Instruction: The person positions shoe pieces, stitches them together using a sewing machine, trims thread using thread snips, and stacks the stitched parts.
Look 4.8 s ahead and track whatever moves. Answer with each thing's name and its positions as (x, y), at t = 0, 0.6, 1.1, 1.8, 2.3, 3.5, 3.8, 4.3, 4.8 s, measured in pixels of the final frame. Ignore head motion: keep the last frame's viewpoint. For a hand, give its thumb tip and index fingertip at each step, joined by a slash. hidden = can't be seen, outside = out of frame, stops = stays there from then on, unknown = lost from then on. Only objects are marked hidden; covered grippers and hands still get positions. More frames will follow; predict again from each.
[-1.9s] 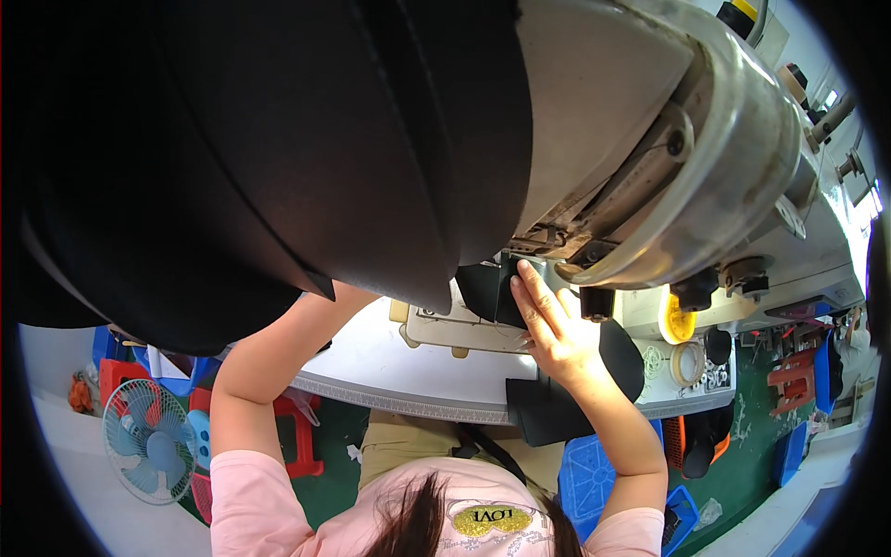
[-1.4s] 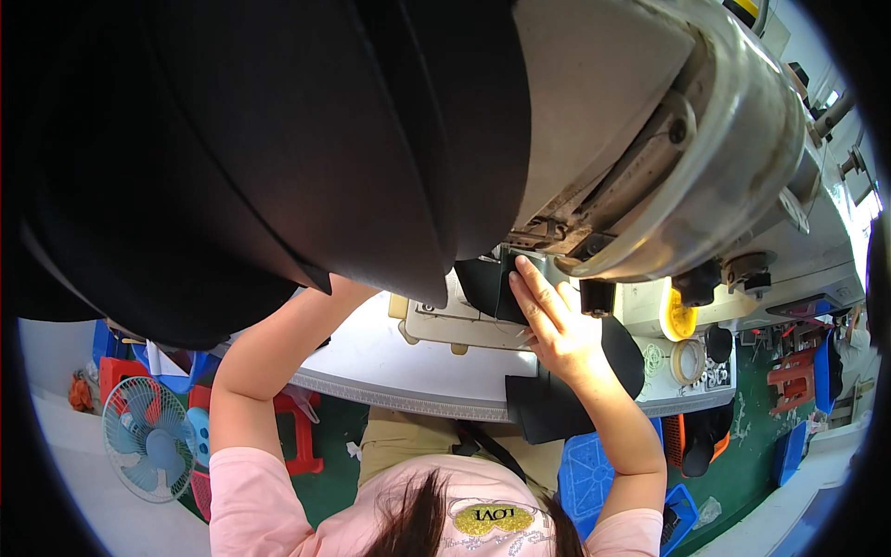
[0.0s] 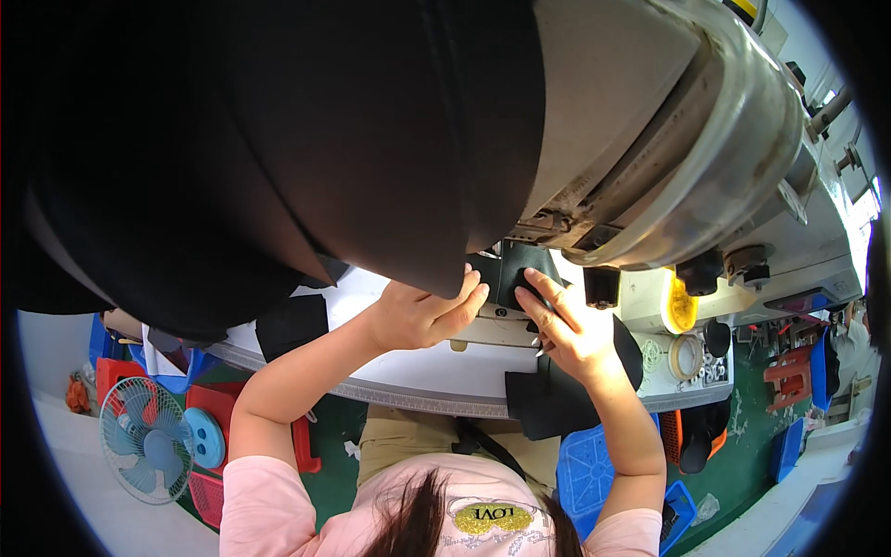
thread snips: (539, 344) (557, 288) (586, 321) (570, 308) (571, 308) (600, 304) (589, 292) hidden hidden
black shoe upper piece: (512, 274) (521, 251) hidden hidden hidden hidden hidden hidden hidden
black shoe upper piece: (568, 387) (568, 387) (568, 387) (568, 387) (568, 387) (558, 344) (556, 333) (533, 300) (526, 295)
small black heel piece: (292, 324) (292, 324) (292, 324) (292, 324) (292, 324) (297, 330) (296, 330) (442, 325) (460, 298)
left hand: (472, 300)/(477, 294) (461, 248)/(472, 238) (430, 181)/(441, 164) unknown
right hand: (537, 327)/(520, 292) (553, 268)/(547, 248) (578, 318)/(581, 310) (573, 308)/(576, 302) (575, 308)/(576, 304) (574, 291)/(568, 281) (563, 283)/(555, 266) (547, 267)/(545, 256) (553, 287)/(564, 258)

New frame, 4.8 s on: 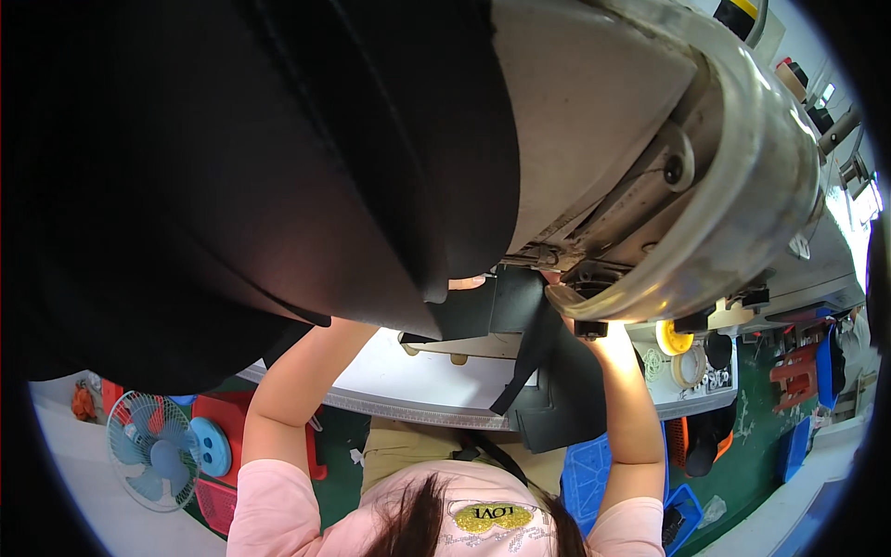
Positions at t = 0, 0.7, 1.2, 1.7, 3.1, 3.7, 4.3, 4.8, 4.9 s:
thread snips: hidden hidden (554, 334) (527, 368) (498, 358) (522, 315) (518, 352) (521, 347) (525, 350)
black shoe upper piece: (526, 306) (528, 307) (517, 301) (521, 292) (538, 299) (497, 307) stops
small black heel piece: (457, 316) (461, 314) (472, 304) (480, 299) hidden hidden hidden hidden hidden
left hand: (476, 266)/(453, 227) (462, 270)/(442, 228) (466, 311)/(459, 266) (465, 317)/(474, 313) (434, 286)/(441, 269) (464, 278)/(460, 244) (431, 250)/(424, 218) (420, 239)/(411, 214) (424, 240)/(416, 217)
right hand: (554, 296)/(566, 267) (552, 290)/(559, 288) (514, 319)/(528, 274) (527, 315)/(519, 308) (506, 347)/(497, 324) (512, 289)/(513, 270) (526, 337)/(512, 289) stops

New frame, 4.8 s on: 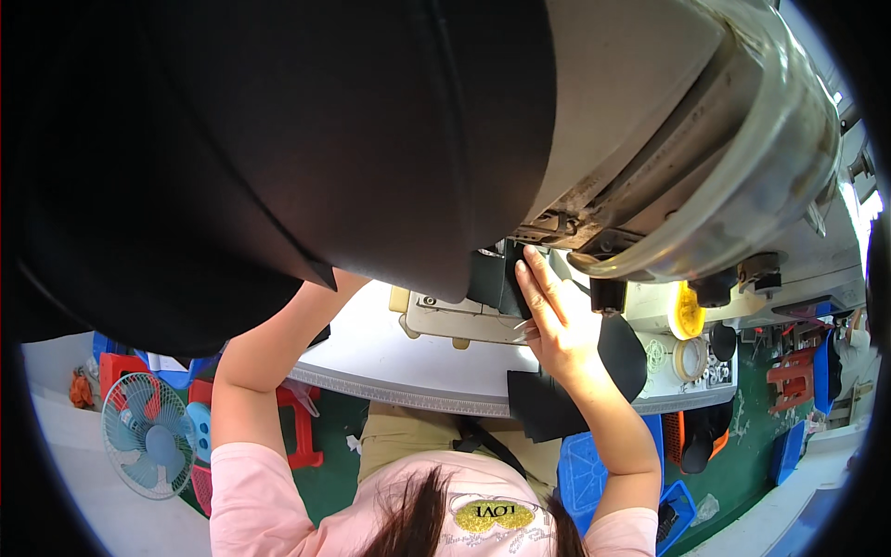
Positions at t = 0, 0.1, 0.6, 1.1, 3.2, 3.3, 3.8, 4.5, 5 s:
thread snips: (526, 331) (530, 335) (537, 354) (542, 326) (579, 295) stops
stack of stitched black shoe uppers: (299, 160) (299, 160) (299, 160) (299, 160) (299, 160) (299, 160) (291, 42) (310, 55) (313, 75)
black shoe upper piece: (504, 284) (504, 286) (522, 277) (519, 264) hidden hidden hidden hidden hidden
left hand: (424, 220)/(416, 194) (428, 221)/(421, 198) (469, 290)/(480, 286) (481, 280)/(486, 270) unknown
right hand: (534, 321)/(519, 265) (536, 323)/(520, 268) (537, 326)/(524, 297) (542, 291)/(526, 269) (562, 310)/(577, 293) (562, 310)/(577, 292) (568, 301)/(578, 300) stops

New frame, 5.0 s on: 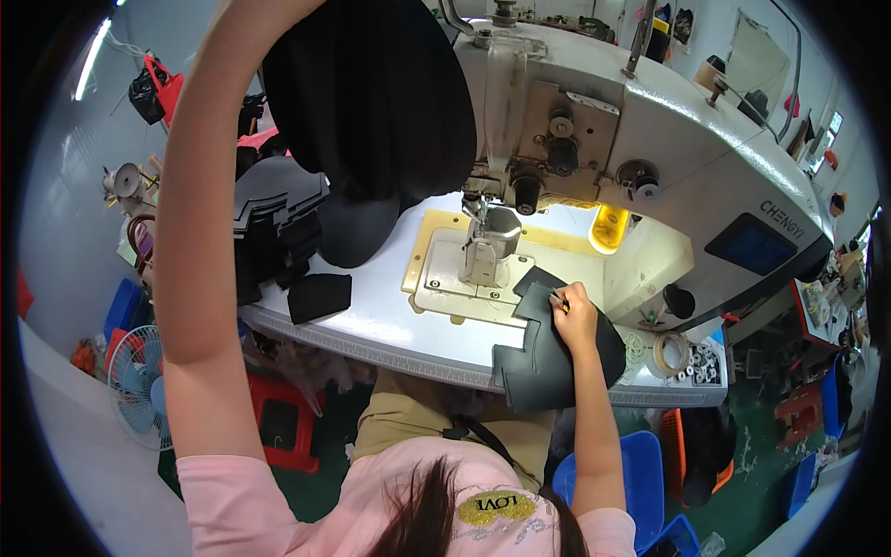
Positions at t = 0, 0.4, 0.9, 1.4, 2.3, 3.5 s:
thread snips: (560, 299) (558, 297) (562, 298) (564, 302) (506, 312) hidden
stack of stitched black shoe uppers: (373, 100) (374, 116) (350, 111) (312, 144) (386, 321) (381, 291)
left hand: outside outside outside (258, 44)/(289, 16) (372, 308)/(369, 253) (339, 247)/(340, 226)
right hand: (553, 299)/(559, 297) (553, 297)/(559, 295) (553, 297)/(560, 293) (557, 300)/(561, 297) (498, 312)/(499, 305) (397, 223)/(401, 233)

